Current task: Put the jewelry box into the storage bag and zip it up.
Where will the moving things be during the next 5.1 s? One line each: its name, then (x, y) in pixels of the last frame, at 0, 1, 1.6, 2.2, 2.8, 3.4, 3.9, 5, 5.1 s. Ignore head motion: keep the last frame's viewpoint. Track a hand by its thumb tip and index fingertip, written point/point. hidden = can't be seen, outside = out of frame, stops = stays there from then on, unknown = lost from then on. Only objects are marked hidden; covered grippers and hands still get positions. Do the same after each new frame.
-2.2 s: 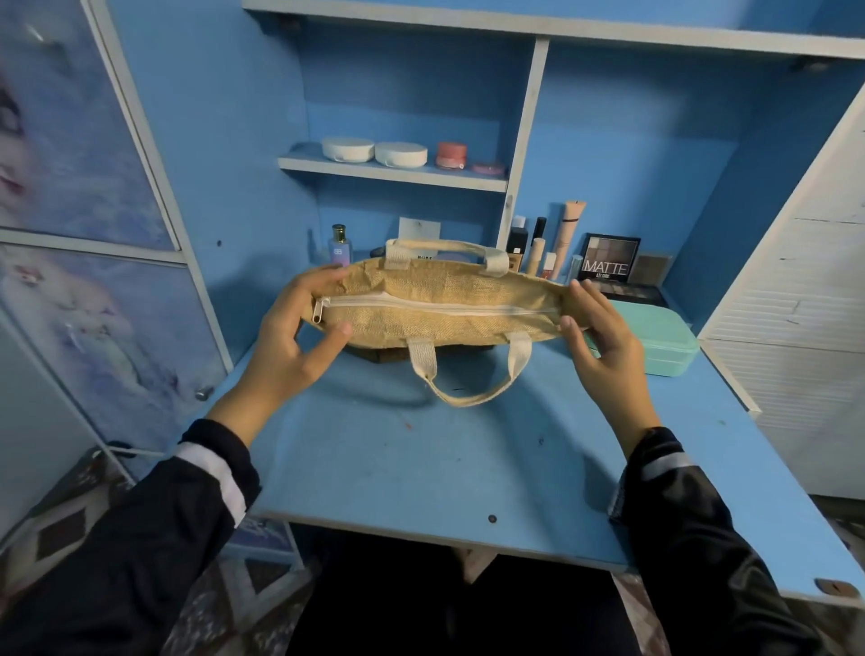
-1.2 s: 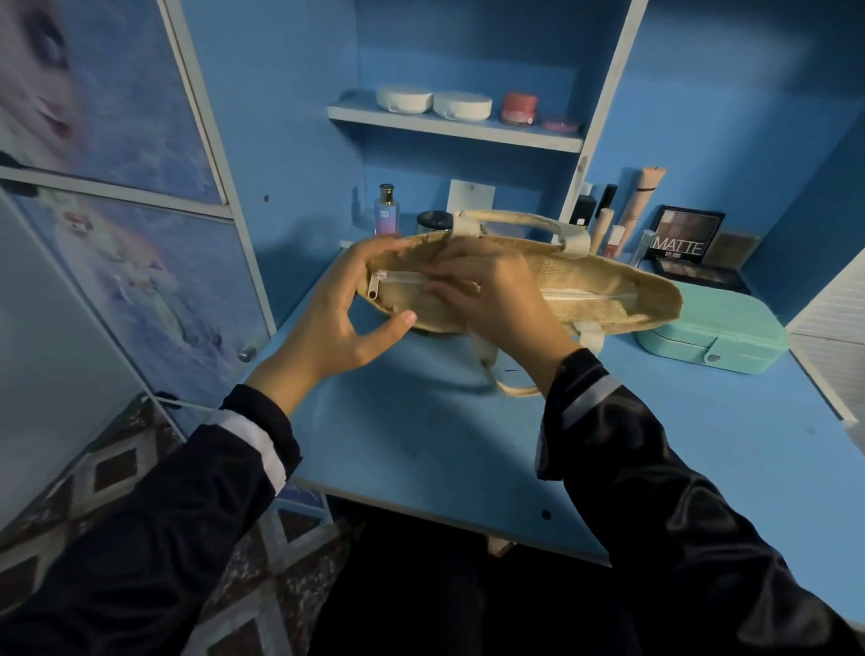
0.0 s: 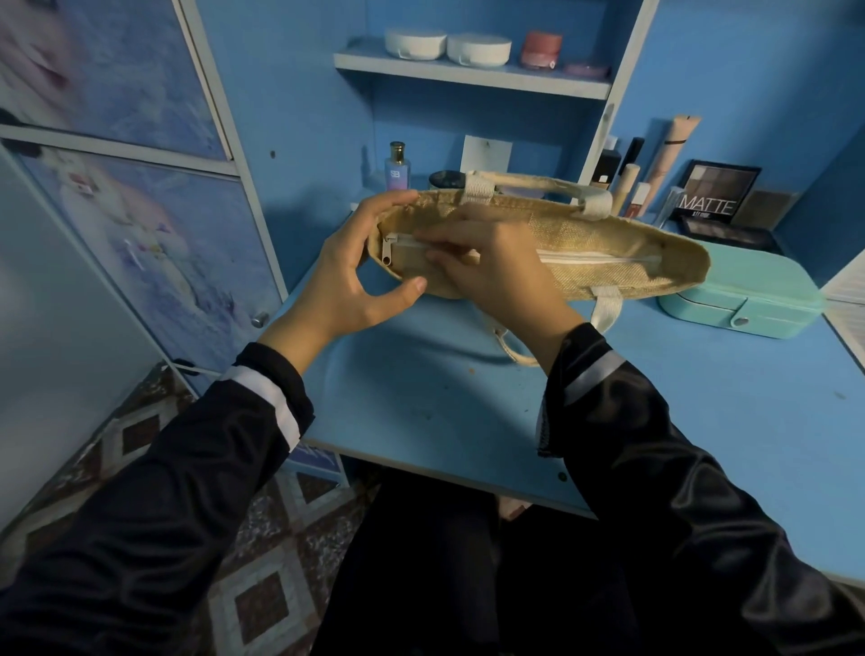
left hand: (423, 278)/(411, 202) (401, 271)/(409, 204) (400, 271)/(408, 203) (403, 270)/(407, 204) (401, 281)/(404, 211) (404, 284)/(412, 212) (434, 288)/(440, 207) (454, 300)/(458, 218) (454, 298)/(458, 218)
right hand: (439, 250)/(425, 230) (420, 259)/(398, 235) (418, 256)/(398, 238) (408, 257)/(401, 248) (418, 258)/(403, 250) (510, 267)/(487, 263) (627, 269)/(608, 263) (684, 272)/(663, 264) (685, 273)/(660, 267)

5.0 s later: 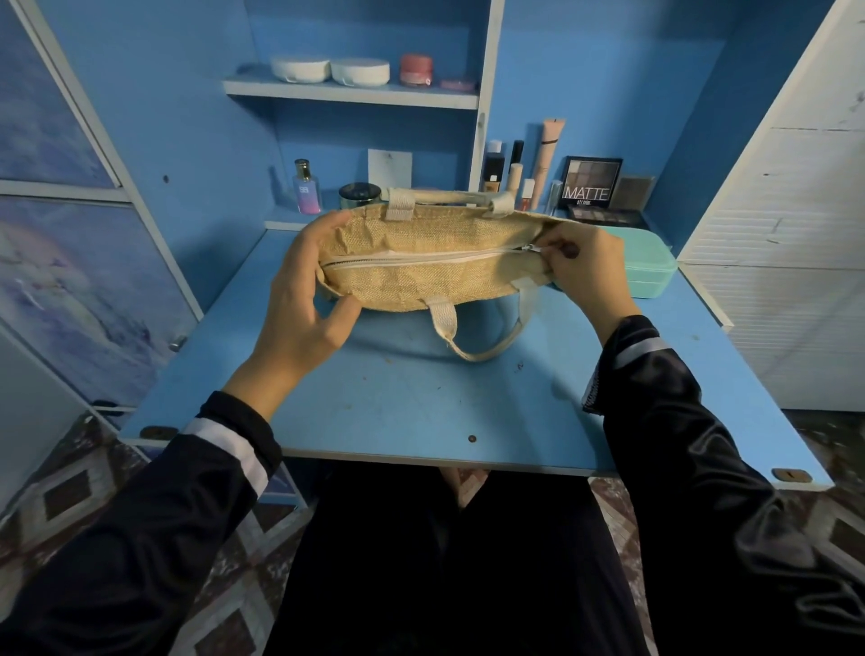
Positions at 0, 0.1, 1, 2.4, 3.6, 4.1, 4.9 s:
tan woven zippered storage bag: (435, 257) (436, 257) (450, 255) (450, 259) (439, 245) (451, 250) (458, 250)
left hand: (354, 295)/(347, 221) (354, 293)/(347, 221) (357, 280)/(371, 215) (393, 207)/(438, 194) (389, 174)/(418, 154) (400, 180)/(432, 157) (393, 178)/(424, 150)
right hand: (557, 250)/(541, 245) (558, 250)/(539, 247) (523, 259)/(514, 249) (404, 292)/(400, 269) (378, 290)/(380, 266) (396, 299)/(390, 271) (413, 308)/(402, 277)

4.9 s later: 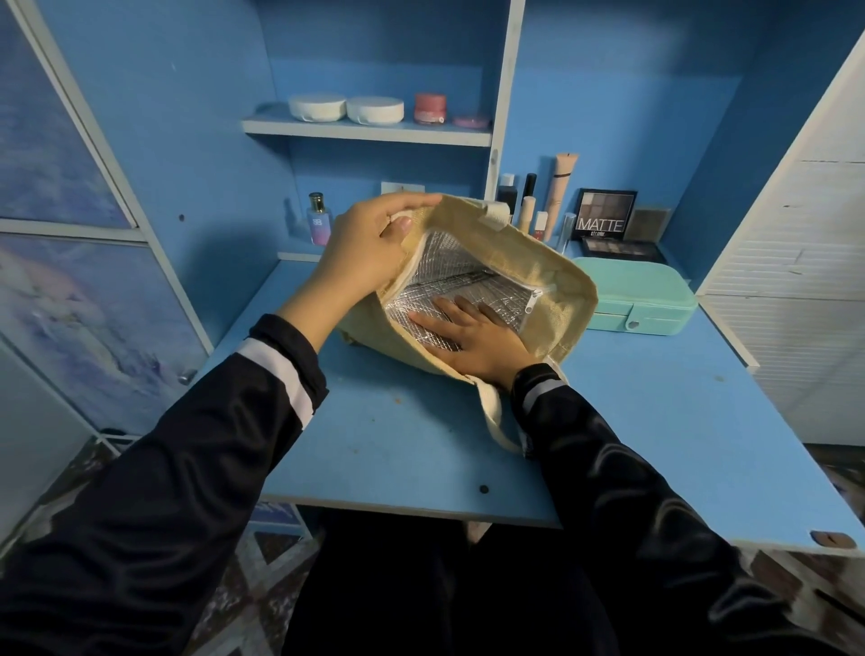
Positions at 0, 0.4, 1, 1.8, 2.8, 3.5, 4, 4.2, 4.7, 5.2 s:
tan woven zippered storage bag: (470, 288) (484, 301) (480, 316) (497, 320) (504, 322) (505, 328) (507, 328) (505, 328) (512, 329) (513, 318)
mint green jewelry box: (634, 295) (634, 295) (634, 295) (634, 295) (640, 299) (660, 316) (671, 329) (678, 332) (729, 340) (723, 334)
left hand: (405, 219)/(436, 191) (431, 242)/(466, 215) (455, 262)/(488, 231) (461, 260)/(497, 231) (474, 262)/(511, 236) (474, 265)/(511, 240) (480, 267)/(519, 241) (479, 270)/(514, 241) (490, 266)/(523, 234) (497, 252)/(532, 220)
right hand: (423, 344)/(413, 312) (426, 344)/(417, 312) (536, 325)/(535, 308) (633, 321)/(656, 298) (638, 323)/(666, 285) (650, 342)/(684, 306) (654, 368)/(691, 319) (664, 358)/(699, 319) (729, 360)/(770, 331) (736, 369)/(770, 320)

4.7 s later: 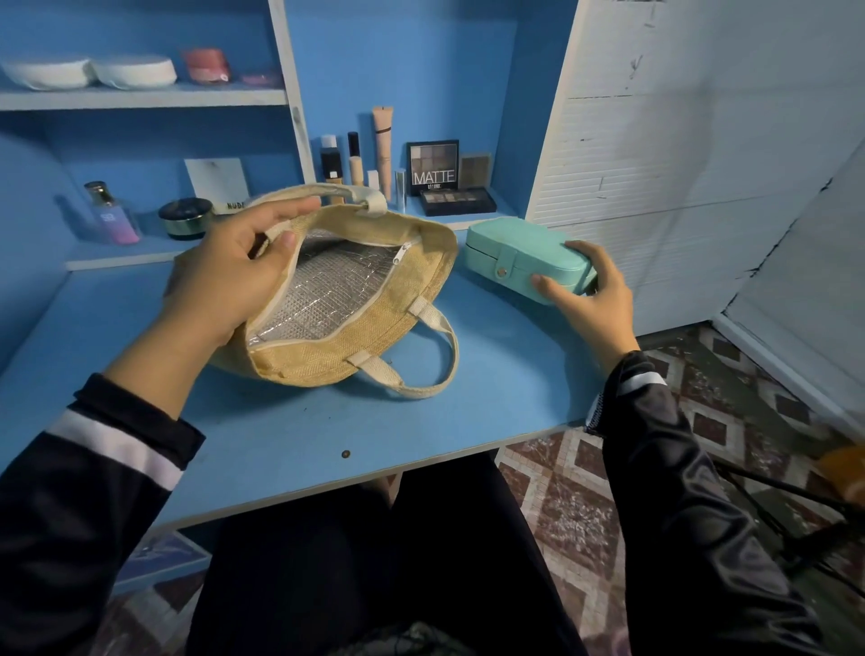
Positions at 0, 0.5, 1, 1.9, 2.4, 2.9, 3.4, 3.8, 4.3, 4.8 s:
tan woven zippered storage bag: (335, 291) (333, 280) (318, 282) (319, 277) (303, 280) (298, 279) (299, 279) (296, 278) (307, 278) (310, 282)
mint green jewelry box: (528, 260) (516, 254) (418, 276) (297, 275) (271, 278) (269, 286) (275, 280) stops
left hand: (294, 230)/(316, 190) (296, 214)/(323, 174) (294, 217)/(319, 180) (267, 213)/(296, 177) (248, 216)/(278, 180) (230, 218)/(259, 182) (242, 222)/(270, 187) (243, 222)/(269, 186) (248, 226)/(274, 191) (250, 227)/(277, 193)
right hand: (537, 277)/(564, 246) (534, 283)/(554, 236) (449, 305)/(464, 251) (325, 305)/(340, 250) (298, 308)/(312, 255) (315, 316)/(319, 259) (344, 295)/(337, 252) (350, 280)/(342, 243) (348, 276)/(354, 253) (362, 277)/(369, 256)

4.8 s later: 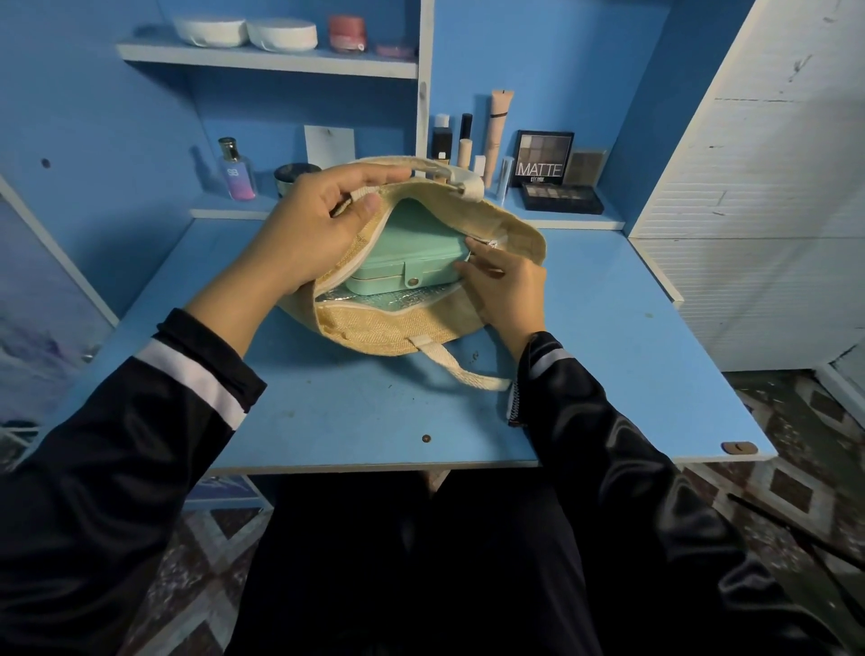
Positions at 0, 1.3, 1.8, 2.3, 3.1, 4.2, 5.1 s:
tan woven zippered storage bag: (415, 261) (384, 251) (364, 247) (358, 249) (351, 245) (345, 249) (336, 251)
mint green jewelry box: (404, 253) (344, 251) stops
left hand: (378, 198)/(411, 168) (330, 185)/(357, 159) (307, 173)/(320, 147) (276, 175)/(296, 147) (388, 270)/(388, 253) (451, 253)/(455, 230) (438, 250)/(451, 232)
right hand: (461, 264)/(471, 243) (512, 253)/(509, 227) (476, 259)/(484, 213) (470, 254)/(477, 208) (464, 256)/(472, 212) (481, 256)/(478, 219) (467, 256)/(465, 230)

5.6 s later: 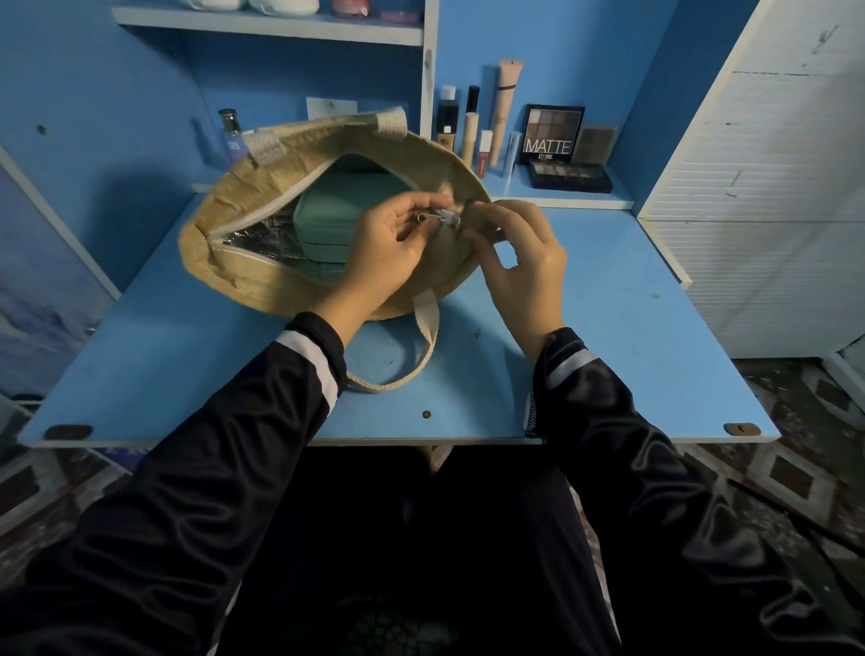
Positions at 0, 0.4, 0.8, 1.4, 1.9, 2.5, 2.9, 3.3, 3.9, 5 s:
tan woven zippered storage bag: (335, 222) (340, 224) (332, 228) (328, 232) (330, 239) (326, 244) (320, 243) (293, 236) (271, 224) (267, 221)
left hand: (434, 222)/(447, 198) (440, 228)/(452, 202) (439, 233)/(451, 214) (434, 237)/(433, 224) (406, 242)/(402, 231) (385, 240)/(381, 232) (379, 242)/(374, 233) (325, 233)/(319, 224) (183, 226)/(174, 220) (105, 215)/(107, 216)
right hand: (479, 227)/(483, 209) (471, 236)/(473, 203) (467, 240)/(464, 216) (466, 238)/(457, 225) (469, 240)/(459, 228) (451, 243)/(447, 220) (429, 231)/(425, 225) (410, 219)/(405, 217) (390, 209)/(389, 204) (389, 207)/(384, 194)

